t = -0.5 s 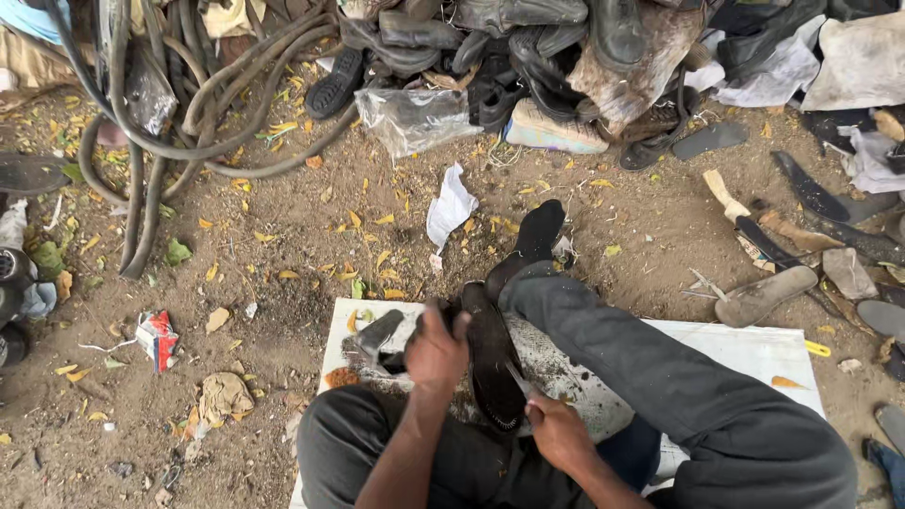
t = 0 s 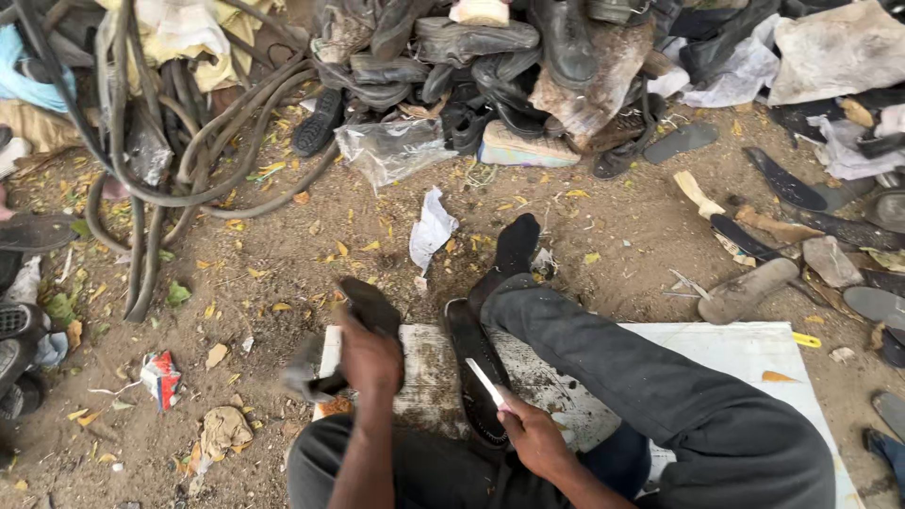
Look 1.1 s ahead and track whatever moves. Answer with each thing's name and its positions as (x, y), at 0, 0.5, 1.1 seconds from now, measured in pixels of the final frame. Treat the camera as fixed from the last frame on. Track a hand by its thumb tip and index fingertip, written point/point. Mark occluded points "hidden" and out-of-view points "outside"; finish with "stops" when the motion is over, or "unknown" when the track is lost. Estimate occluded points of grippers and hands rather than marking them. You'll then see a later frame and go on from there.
knife with pink handle: (489, 387) (503, 365) (509, 362)
black shoe sole: (475, 370) (475, 370) (325, 343)
dark rubber offcut: (346, 336) (674, 277) hidden
left hand: (381, 320)/(341, 295) (653, 298)/(640, 260) (302, 353)/(312, 343)
right hand: (499, 416)/(496, 389) (516, 404)/(515, 382) (515, 398)/(516, 369)

